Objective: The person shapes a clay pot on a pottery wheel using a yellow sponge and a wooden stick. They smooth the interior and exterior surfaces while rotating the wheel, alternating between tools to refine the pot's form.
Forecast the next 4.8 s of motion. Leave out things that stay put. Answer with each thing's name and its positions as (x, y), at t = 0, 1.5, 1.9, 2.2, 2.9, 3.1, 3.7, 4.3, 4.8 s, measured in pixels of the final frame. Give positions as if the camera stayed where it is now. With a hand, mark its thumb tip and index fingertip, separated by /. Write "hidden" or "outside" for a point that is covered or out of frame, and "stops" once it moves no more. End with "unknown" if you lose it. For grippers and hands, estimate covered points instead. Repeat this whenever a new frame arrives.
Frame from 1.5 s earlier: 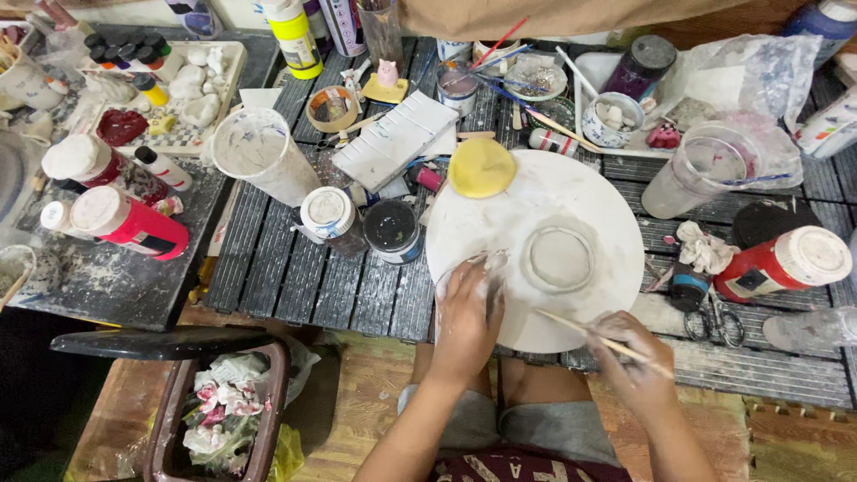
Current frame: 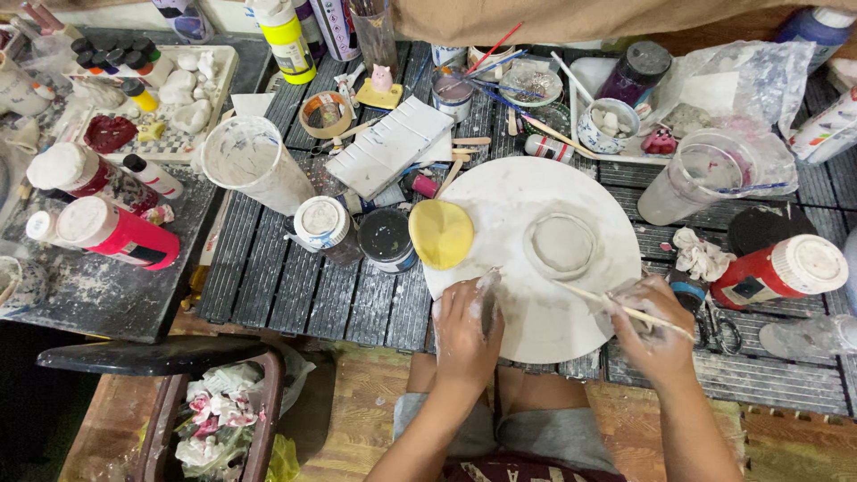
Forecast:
small gray clay pot: (561, 244) (563, 247) (556, 229) (555, 228) (562, 237) (562, 240) (561, 262) (537, 279) (534, 283)
wooden sculpting stick: (624, 309) (630, 290) (597, 302) (589, 289) (630, 295) (619, 288) (619, 307) (637, 297) (575, 341)
left hand: (495, 312)/(493, 275) (480, 300)/(483, 265) (514, 322)/(516, 291) (509, 318)/(509, 286) (493, 304)/(497, 279) (481, 293)/(487, 272) (503, 309)/(495, 282) (458, 269)/(466, 237) (477, 306)/(474, 264)
right hand: (605, 304)/(607, 301) (624, 300)/(622, 289) (586, 299)/(592, 297) (573, 290)/(578, 278) (619, 298)/(620, 288) (612, 295)/(611, 282) (613, 315)/(612, 303) (631, 308)/(628, 296) (563, 343)/(566, 337)

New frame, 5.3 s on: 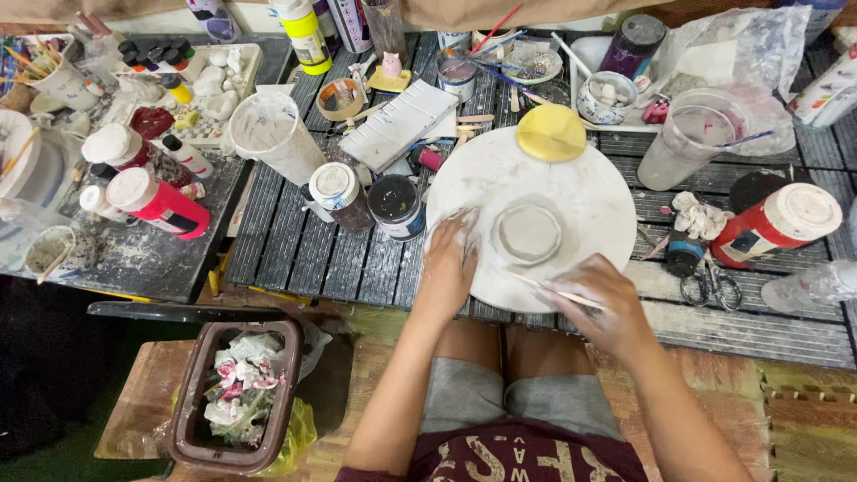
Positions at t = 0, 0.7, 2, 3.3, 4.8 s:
wooden sculpting stick: (556, 291) (594, 300) (586, 295) (652, 216) (452, 145)
left hand: (474, 252)/(472, 213) (476, 253)/(472, 216) (479, 254)/(474, 215) (477, 254)/(475, 213) (481, 214)/(477, 185)
right hand: (551, 295)/(553, 286) (579, 293)/(580, 287) (579, 295)/(580, 284) (660, 217)/(655, 213) (538, 160)/(541, 94)

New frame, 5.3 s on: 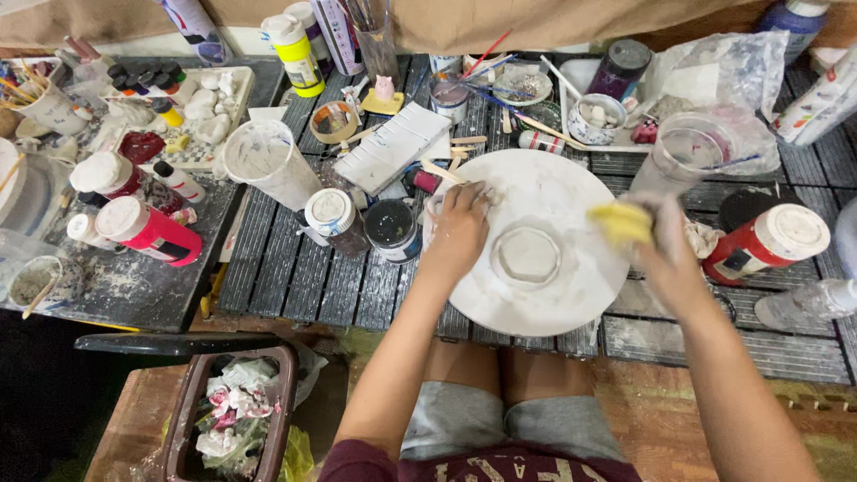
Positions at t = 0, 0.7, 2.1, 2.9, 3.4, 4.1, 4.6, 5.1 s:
round yellow sponge: (620, 222) (542, 313) (525, 301) (600, 299) (585, 297) (537, 304) (563, 296) (570, 277)
left hand: (483, 223)/(486, 200) (521, 303)/(536, 266) (514, 291)/(522, 246) (486, 266)/(503, 230) (476, 276)/(476, 237) (475, 273)/(482, 236) (473, 270)/(483, 231) (458, 255)/(478, 222)
right hand: (623, 248)/(628, 205) (551, 325)/(547, 314) (541, 321)/(532, 304) (609, 313)/(605, 304) (582, 315)/(583, 307) (551, 321)/(546, 312) (566, 309)/(556, 301) (578, 294)/(571, 284)

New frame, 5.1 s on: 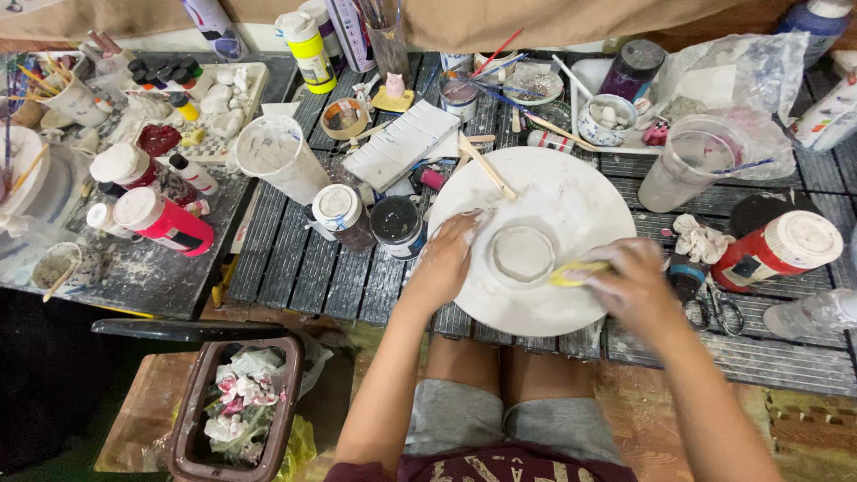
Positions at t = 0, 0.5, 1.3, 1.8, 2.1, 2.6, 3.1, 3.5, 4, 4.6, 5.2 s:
small gray clay pot: (522, 254) (527, 254) (509, 242) (509, 242) (509, 243) (509, 242) (505, 236) (499, 239) (501, 238) (505, 237) (495, 217)
round yellow sponge: (576, 273) (570, 279) (551, 278) (529, 282) (537, 292) (517, 282) (604, 261) (544, 262) (544, 266) (560, 295) (535, 264)
left hand: (462, 249)/(483, 216) (471, 277)/(466, 236) (461, 260)/(454, 215) (457, 258)/(456, 213) (480, 270)/(496, 235) (491, 287)/(502, 249) (466, 268)/(463, 222) (503, 296)/(461, 222) (502, 298)/(463, 221) (501, 300)/(467, 216) (463, 271)/(438, 222)
right hand: (584, 291)/(577, 280) (573, 299)/(569, 289) (555, 293)/(547, 285) (532, 301)/(531, 290) (539, 309)/(536, 292) (524, 303)/(520, 290) (610, 254)/(614, 230) (547, 246)/(546, 234) (547, 250)/(547, 245) (562, 280)/(558, 266) (537, 286)/(533, 269)

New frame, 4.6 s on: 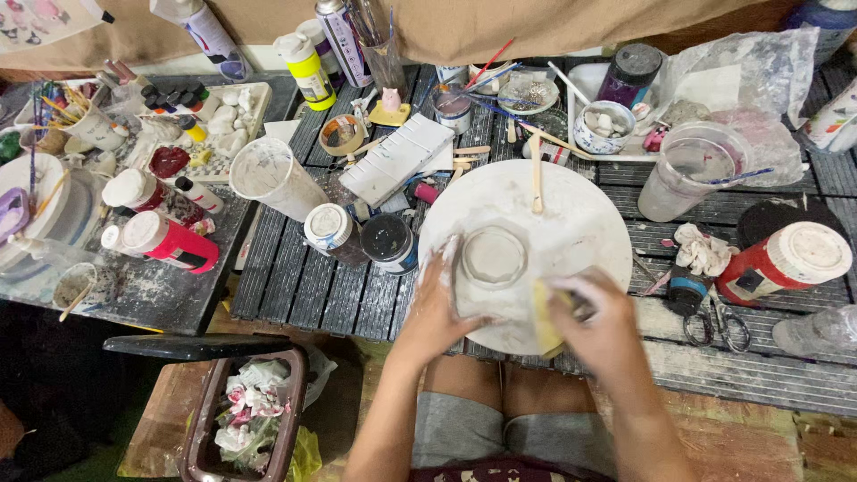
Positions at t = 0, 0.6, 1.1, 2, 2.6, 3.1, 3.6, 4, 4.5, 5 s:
small gray clay pot: (493, 256) (482, 235) (487, 232) (485, 230) (488, 230) (490, 229) (492, 228) (489, 230) (487, 229) (493, 226)
round yellow sponge: (549, 316) (523, 283) (515, 273) (532, 258) (540, 250) (529, 268) (511, 289) (505, 297) (518, 283) (571, 268)
left hand: (490, 319)/(453, 235) (451, 290)/(424, 242) (444, 279)/(446, 238) (473, 285)/(483, 231) (472, 288)/(485, 233) (474, 284)/(484, 232) (479, 286)/(490, 231) (487, 286)/(495, 229) (483, 283)/(493, 230) (468, 266)/(480, 213)
right hand: (551, 300)/(547, 285) (525, 307)/(521, 289) (526, 290)/(520, 279) (529, 281)/(526, 270) (539, 268)/(535, 259) (529, 256)/(530, 245) (523, 275)/(523, 262) (519, 281)/(515, 270) (530, 270)/(526, 257) (583, 269)/(585, 242)

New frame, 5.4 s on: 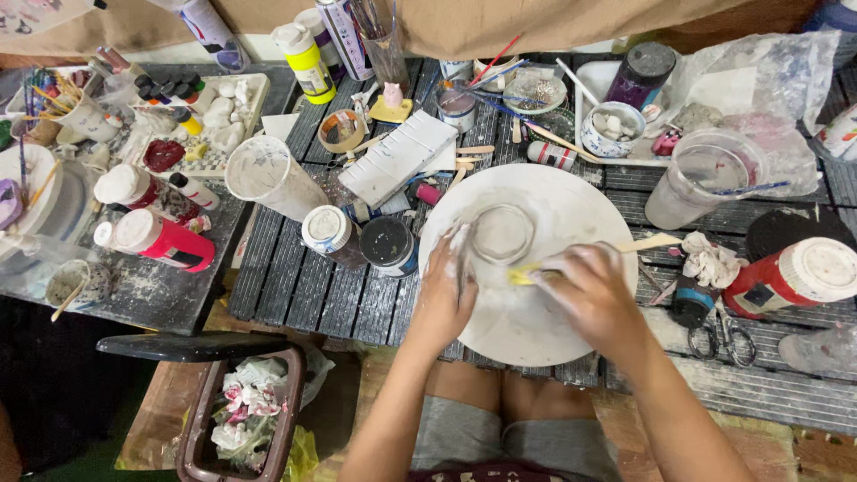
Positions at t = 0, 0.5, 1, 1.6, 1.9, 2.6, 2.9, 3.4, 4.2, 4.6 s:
small gray clay pot: (502, 232) (498, 233) (498, 225) (499, 223) (499, 225) (509, 221) (508, 223) (510, 221) (544, 236) (547, 240)
round yellow sponge: (526, 273) (551, 232) (546, 223) (544, 233) (577, 236) (554, 213) (569, 240) (549, 269) (604, 192) (623, 195)
left hand: (474, 283)/(466, 229) (513, 276)/(463, 206) (510, 267)/(462, 206) (528, 276)/(521, 249) (481, 252)/(467, 225) (476, 226)/(468, 193) (499, 257)/(462, 195) (529, 279)/(520, 237) (540, 278)/(510, 187) (536, 277)/(523, 193)
right hand: (544, 293)/(536, 278) (558, 216)/(560, 200) (559, 210)/(555, 197) (552, 218)/(551, 207) (591, 226)/(590, 207) (565, 206)/(562, 190) (577, 224)/(576, 207) (564, 259)/(561, 241) (610, 197)/(625, 166) (625, 206)/(636, 181)

